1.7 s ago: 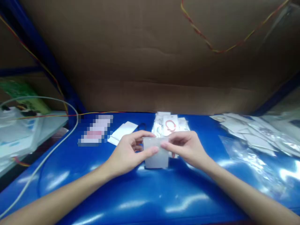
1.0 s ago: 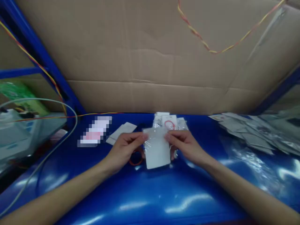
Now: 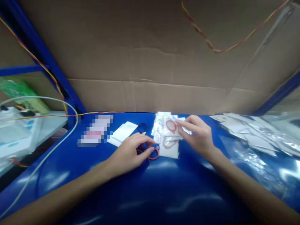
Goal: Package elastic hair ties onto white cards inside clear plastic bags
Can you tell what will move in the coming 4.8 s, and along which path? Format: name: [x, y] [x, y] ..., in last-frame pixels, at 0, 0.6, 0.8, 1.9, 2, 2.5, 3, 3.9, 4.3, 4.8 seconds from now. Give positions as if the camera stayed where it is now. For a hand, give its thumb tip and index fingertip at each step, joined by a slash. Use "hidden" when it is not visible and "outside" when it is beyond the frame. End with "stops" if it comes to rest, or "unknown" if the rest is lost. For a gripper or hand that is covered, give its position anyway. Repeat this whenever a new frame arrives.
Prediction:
bagged white card with blue hair tie: [182, 127] [170, 123] stops
white card: [124, 131] [124, 131] [128, 130] [136, 127] [137, 127] [138, 128] [143, 130] [142, 151] [149, 156] [152, 150]
clear plastic bag: hidden hidden hidden hidden hidden [223, 139] [204, 111] [164, 147] [158, 147] [155, 149]
left hand: [154, 149]/[156, 147] [136, 132]/[136, 128] [133, 132]/[130, 124] [140, 133]/[137, 121] [141, 133]/[138, 121] [141, 134]/[139, 120] [148, 137]/[143, 119] [146, 134]/[142, 143] [152, 143]/[150, 147] [154, 141]/[155, 143]
right hand: [179, 126]/[175, 122] [168, 137]/[167, 126] [168, 139]/[167, 126] unknown

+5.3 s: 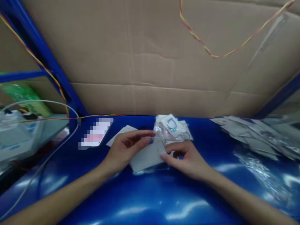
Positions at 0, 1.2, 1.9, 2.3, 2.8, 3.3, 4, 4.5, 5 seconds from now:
white card: [148, 156] [149, 175] [153, 172] [154, 167] [158, 169] [159, 175] [174, 132] [165, 141] [164, 140]
clear plastic bag: [155, 155] [151, 168] [152, 169] [159, 167] [161, 168] [158, 168] [154, 180] [157, 193] [157, 194]
left hand: [152, 139]/[152, 132] [153, 163]/[148, 157] [154, 155]/[151, 160] [147, 137]/[145, 141] [148, 149]/[146, 139] [149, 146]/[142, 145] [153, 159]/[151, 159] [158, 169]/[151, 167] [159, 167]/[150, 166]
right hand: [161, 156]/[161, 162] [161, 165]/[162, 170] [164, 160]/[167, 167] [164, 157]/[169, 165] [165, 155]/[171, 161] [166, 161]/[172, 166] [184, 124]/[183, 129] [172, 131]/[171, 133] [172, 131]/[171, 132]

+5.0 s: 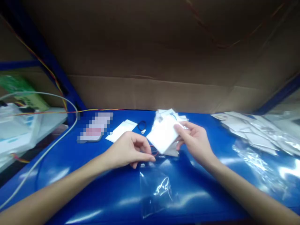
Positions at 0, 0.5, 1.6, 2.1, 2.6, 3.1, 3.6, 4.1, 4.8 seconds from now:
white card: [165, 134] [164, 136] [163, 138] [162, 137] [158, 146] [152, 153] [148, 161] [150, 166] [148, 170]
clear plastic bag: [157, 186] [156, 183] [154, 174] [148, 181] [147, 180] [145, 178] [148, 168] stops
left hand: [158, 160]/[150, 159] [157, 158]/[146, 153] [157, 155]/[146, 154] [157, 156]/[152, 149] unknown
right hand: [173, 125]/[171, 126] [172, 126]/[171, 128] [171, 129]/[170, 130] [172, 129]/[170, 130] [165, 137]/[162, 136] [164, 139]/[160, 136] [158, 154]/[158, 144] [157, 153]/[155, 147] [156, 166]/[153, 151]

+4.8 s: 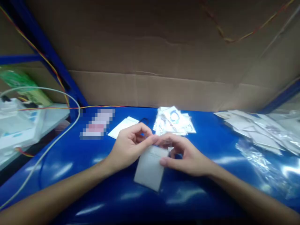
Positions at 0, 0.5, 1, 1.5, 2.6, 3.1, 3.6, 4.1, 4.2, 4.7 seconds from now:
white card: [151, 167] [151, 172] [159, 170] [157, 166] [167, 172] [160, 171] [155, 171] [155, 163] [155, 167] [154, 164]
clear plastic bag: [151, 167] [151, 169] [159, 167] [157, 162] [167, 168] [160, 167] [155, 167] [155, 161] [155, 165] [154, 161]
red hair tie: hidden hidden hidden [138, 151] [126, 150] [150, 137] [161, 140] [160, 137] [161, 135] [164, 127]
left hand: [158, 138]/[151, 141] [158, 137]/[150, 142] [161, 144]/[154, 141] [148, 123]/[151, 129] [127, 147]/[127, 145] [149, 133]/[145, 134] [157, 141]/[155, 140] [159, 144]/[160, 135] [159, 144]/[158, 133] [159, 141]/[153, 131]
right hand: [160, 164]/[156, 148] [160, 161]/[156, 151] [163, 149]/[162, 142] [164, 148]/[166, 149] [168, 146]/[172, 150] [166, 152]/[169, 154] [164, 151]/[162, 151] [165, 145]/[163, 143] [165, 145]/[163, 139] [168, 141]/[165, 124]

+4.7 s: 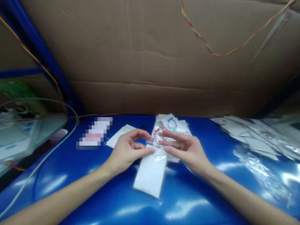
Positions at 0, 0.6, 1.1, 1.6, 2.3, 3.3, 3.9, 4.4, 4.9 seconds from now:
white card: [151, 174] [155, 172] [152, 172] [153, 177] [145, 176] [146, 173] [154, 163] [155, 158] [153, 158]
clear plastic bag: [151, 171] [155, 170] [152, 170] [153, 174] [146, 174] [147, 171] [154, 162] [155, 158] [153, 158]
red hair tie: [160, 136] [158, 138] [158, 141] [159, 143] [156, 159] [151, 166] [155, 160] [157, 157] [154, 156]
left hand: [156, 150]/[150, 140] [155, 150]/[151, 138] [155, 147]/[153, 148] [157, 147]/[153, 148] [158, 147]/[152, 147] [157, 145]/[152, 142] [154, 142]/[144, 133] [157, 146]/[155, 141] [155, 144]/[150, 150]
right hand: [165, 150]/[162, 133] [164, 151]/[159, 138] [162, 154]/[157, 143] [161, 156]/[156, 151] [160, 166]/[158, 162] [160, 163]/[158, 156] [168, 144]/[170, 130] [165, 148]/[163, 146] [164, 148]/[164, 151]

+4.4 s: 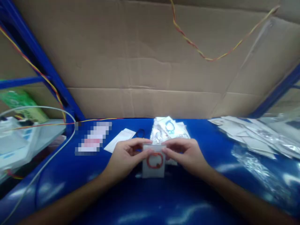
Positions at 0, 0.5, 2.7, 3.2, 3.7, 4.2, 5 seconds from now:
white card: [154, 161] [152, 162] [174, 131] stops
clear plastic bag: [154, 161] [152, 162] [174, 131] stops
red hair tie: [155, 160] [152, 160] [173, 128] stops
white card: [120, 139] [120, 139] [126, 136] [127, 138] [128, 138] [128, 138] [132, 141]
clear plastic bag: hidden hidden hidden hidden hidden [231, 157] [190, 138]
left hand: [154, 149]/[152, 144] [152, 147]/[147, 153] [130, 140]/[126, 127] [128, 138]/[127, 139] unknown
right hand: [162, 151]/[161, 149] [161, 151]/[161, 154] [179, 127]/[180, 121] [177, 137]/[175, 137] [224, 134]/[224, 136] [231, 169]/[225, 154] [189, 111]/[173, 115]

